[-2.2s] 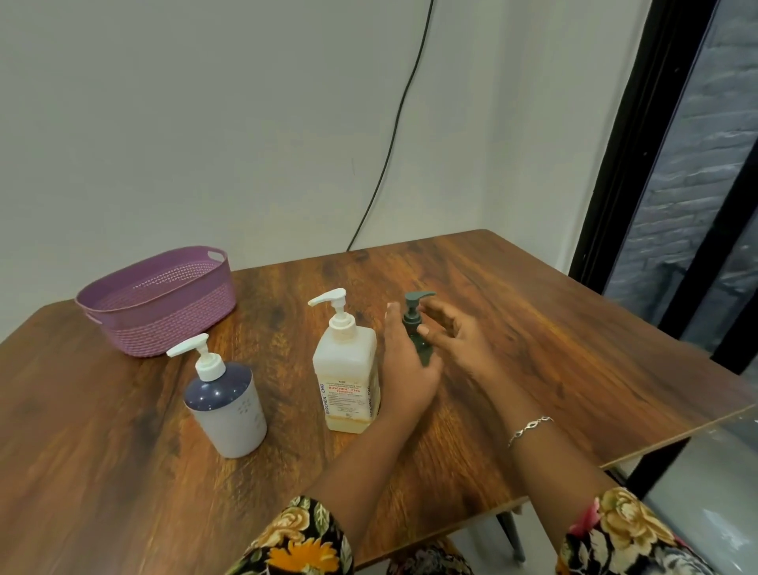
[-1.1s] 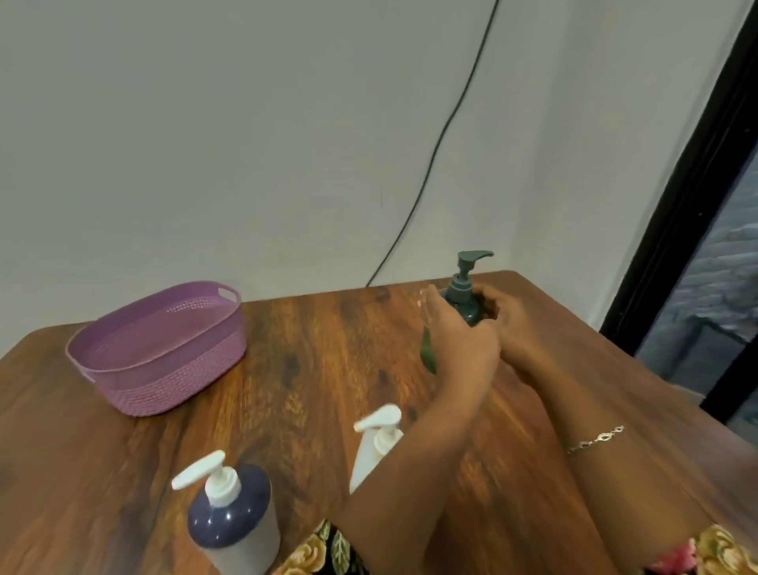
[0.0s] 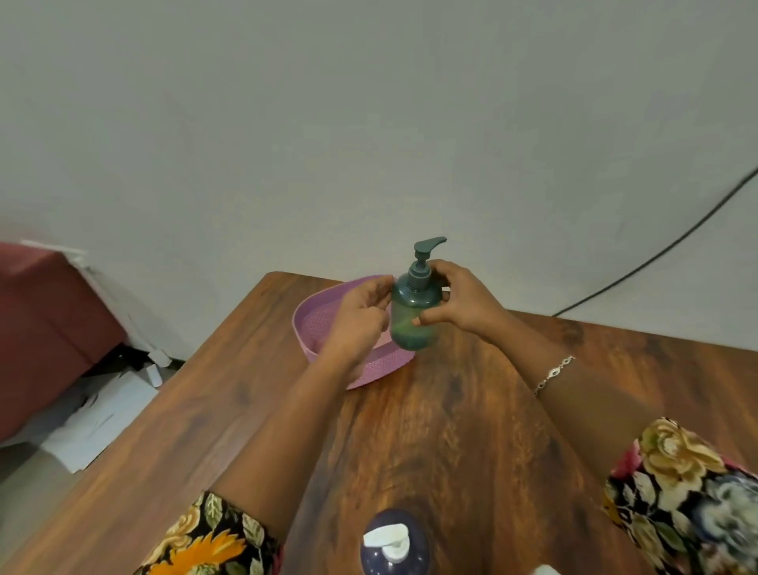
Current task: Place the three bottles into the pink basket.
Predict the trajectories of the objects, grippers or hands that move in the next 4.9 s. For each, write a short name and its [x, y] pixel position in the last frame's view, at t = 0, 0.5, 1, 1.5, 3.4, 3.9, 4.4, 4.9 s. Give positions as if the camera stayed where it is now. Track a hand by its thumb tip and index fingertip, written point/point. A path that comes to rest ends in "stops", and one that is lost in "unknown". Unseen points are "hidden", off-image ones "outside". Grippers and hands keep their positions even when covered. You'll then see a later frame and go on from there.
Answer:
dark green pump bottle: [416, 305] [338, 314] [327, 336] [324, 336] stops
navy and white pump bottle: [394, 547] [394, 547] [394, 547] [394, 547] [397, 498] [378, 339] [354, 298] [354, 320]
left hand: [380, 328]/[392, 281] [306, 325]/[321, 295] [304, 328]/[318, 319] [301, 335]/[316, 323] [339, 447]/[377, 480] [336, 319]/[365, 326] [335, 304]/[347, 300] [348, 335]/[356, 324]
right hand: [411, 323]/[413, 270] [334, 326]/[335, 288] [334, 345]/[321, 321] [330, 338]/[313, 320] [406, 522]/[374, 459] [387, 357]/[370, 296] [350, 312]/[359, 275] [349, 334]/[360, 308]

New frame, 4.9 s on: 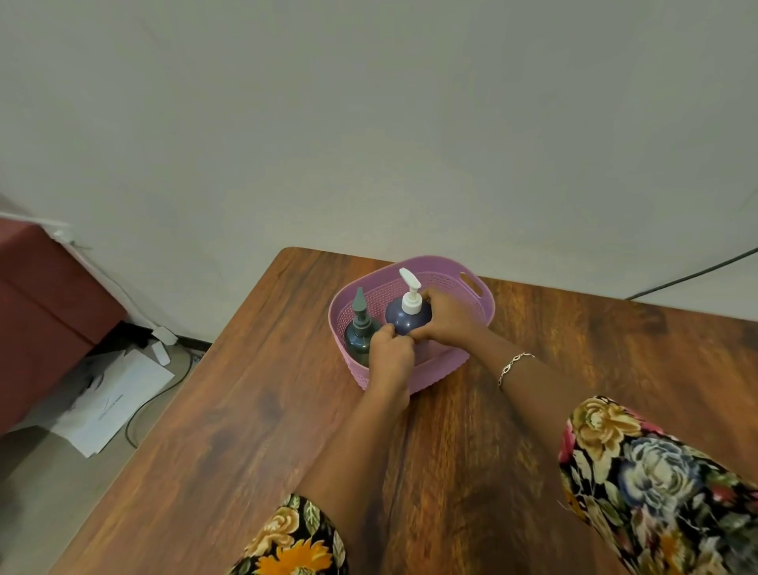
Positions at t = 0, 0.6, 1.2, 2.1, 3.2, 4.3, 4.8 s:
square white pump bottle: outside outside outside outside [754, 567] [459, 283] [449, 303]
left hand: [408, 343]/[413, 326] [412, 348]/[420, 332] [510, 387]/[502, 360] outside [643, 441]/[644, 472] [431, 251]/[446, 257] [423, 275]/[429, 288]
right hand: [402, 336]/[412, 301] [401, 342]/[411, 307] [517, 388]/[521, 325] outside outside/[718, 480] [446, 292]/[473, 262] [438, 316]/[464, 280]

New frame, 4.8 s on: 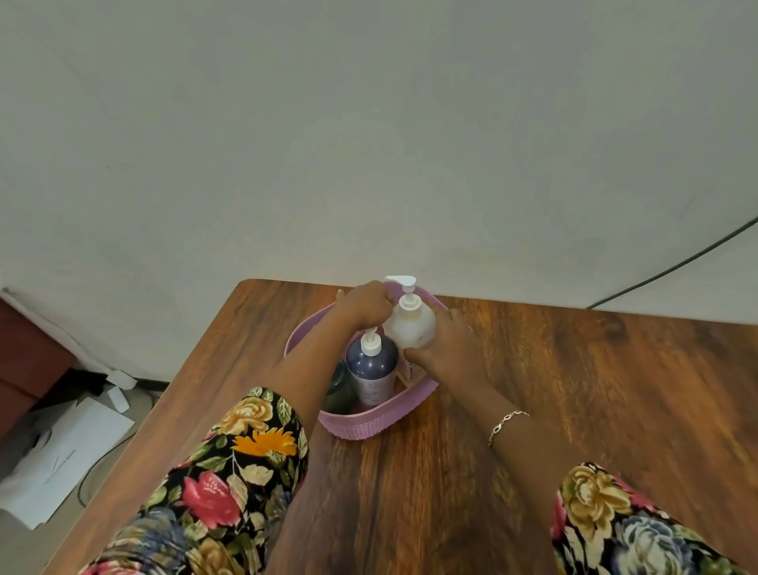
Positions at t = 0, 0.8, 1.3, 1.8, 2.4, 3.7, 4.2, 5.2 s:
pink plastic basket: [367, 366] [367, 366] [372, 362] [374, 358] [376, 358] [530, 398] [574, 377] [556, 338]
left hand: [382, 305]/[389, 319] [335, 275]/[342, 277] [323, 306]/[324, 304] [393, 285]/[409, 278] [386, 285]/[409, 288] [424, 343]/[438, 338] [474, 355]/[472, 341] [495, 353]/[480, 328]
right hand: [400, 348]/[424, 307] [414, 347]/[441, 306] [377, 398]/[401, 404] [310, 409]/[299, 442] [315, 422]/[306, 425] [635, 406]/[641, 433] [683, 345]/[696, 358] [634, 318]/[623, 315]

